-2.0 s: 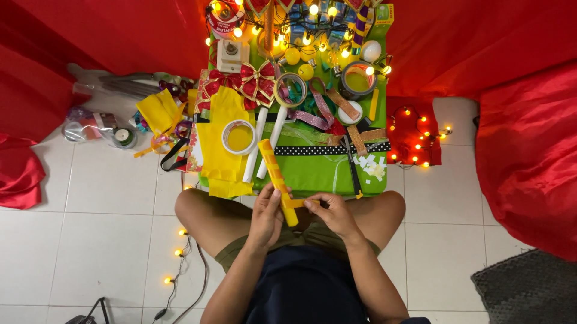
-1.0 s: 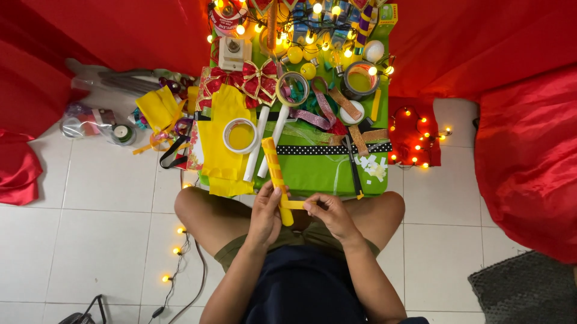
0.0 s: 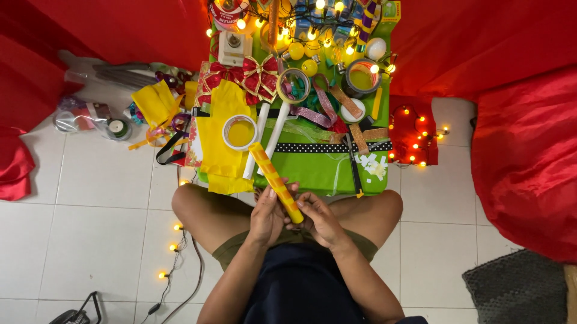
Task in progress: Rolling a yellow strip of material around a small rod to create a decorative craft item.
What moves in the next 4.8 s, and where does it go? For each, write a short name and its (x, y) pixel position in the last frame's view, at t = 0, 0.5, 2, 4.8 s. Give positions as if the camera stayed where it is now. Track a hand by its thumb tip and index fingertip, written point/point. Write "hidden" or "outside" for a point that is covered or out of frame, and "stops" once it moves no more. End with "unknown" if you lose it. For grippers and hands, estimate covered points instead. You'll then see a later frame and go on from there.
yellow tube wound with orange ribbon: (277, 184) (273, 189) (249, 189) (309, 161)
left hand: (273, 191)/(286, 177) (297, 211)/(284, 177) (272, 206)/(266, 173) (215, 314)/(232, 311)
right hand: (298, 201)/(298, 204) (302, 201)/(303, 199) (285, 197)/(279, 194) (315, 183)/(314, 179)

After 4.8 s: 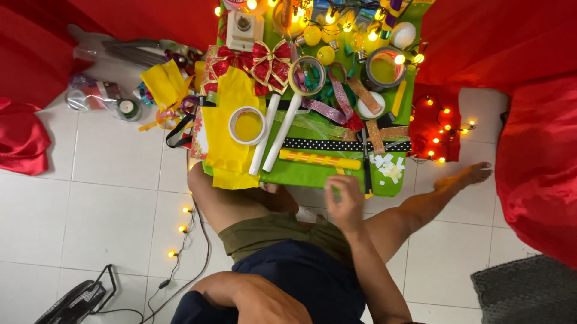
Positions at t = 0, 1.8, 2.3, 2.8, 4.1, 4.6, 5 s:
right hand: (326, 185)/(325, 181) (310, 181)/(307, 177) (381, 200)/(375, 198) (365, 202)/(370, 195) (353, 184)/(355, 177) (348, 186)/(345, 179) (348, 186)/(345, 180)

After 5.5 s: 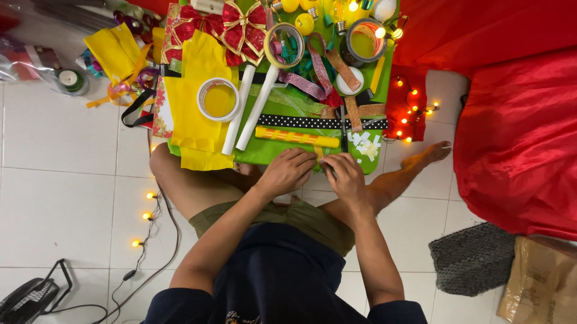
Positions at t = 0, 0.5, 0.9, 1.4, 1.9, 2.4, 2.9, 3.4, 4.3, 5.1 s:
yellow tube wound with orange ribbon: (298, 138) (298, 138) (298, 138) (298, 138) (298, 138) (298, 138) (298, 138) (297, 137) (295, 165) (287, 176)
small white tape piece: hidden hidden hidden hidden (323, 161) (323, 161) (323, 161) (323, 161) (332, 181) hidden
left hand: (311, 168)/(316, 164) (311, 168)/(316, 164) (310, 168)/(318, 164) (311, 169)/(318, 164) (310, 169)/(318, 164) (311, 169)/(321, 163) (310, 171)/(323, 159) (307, 148)/(316, 134) (296, 180)/(297, 163) (287, 187)/(287, 173)
right hand: (324, 165)/(321, 158) (323, 164)/(321, 159) (324, 164)/(322, 158) (325, 165)/(322, 157) (343, 162)/(341, 155) (342, 163)/(340, 157) (340, 162)/(337, 157) (345, 170)/(343, 165) (332, 199)/(332, 164) (321, 176)/(313, 175)

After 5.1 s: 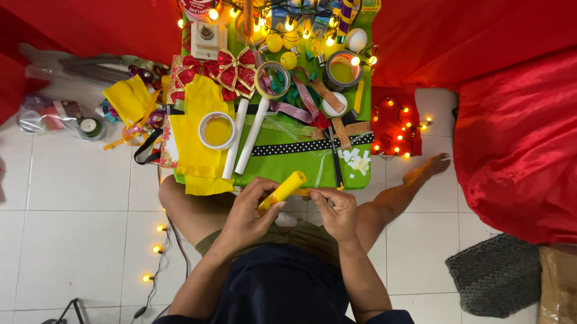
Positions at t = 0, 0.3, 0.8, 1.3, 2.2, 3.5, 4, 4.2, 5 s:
yellow tube wound with orange ribbon: (282, 192) (283, 192) (284, 193) (281, 193) (279, 207) (270, 209) stops
left hand: (281, 201)/(280, 189) (281, 202)/(281, 188) (284, 205)/(283, 191) (282, 205)/(280, 192) (284, 208)/(288, 195) (299, 219)/(290, 204) (299, 214)/(289, 203) stops
right hand: (312, 190)/(306, 189) (317, 185)/(307, 191) (329, 184)/(313, 196) (333, 196)/(309, 189) (318, 194)/(313, 199) (309, 206)/(306, 207) (307, 206)/(310, 204) (304, 209)/(309, 205) (306, 209)/(303, 204)

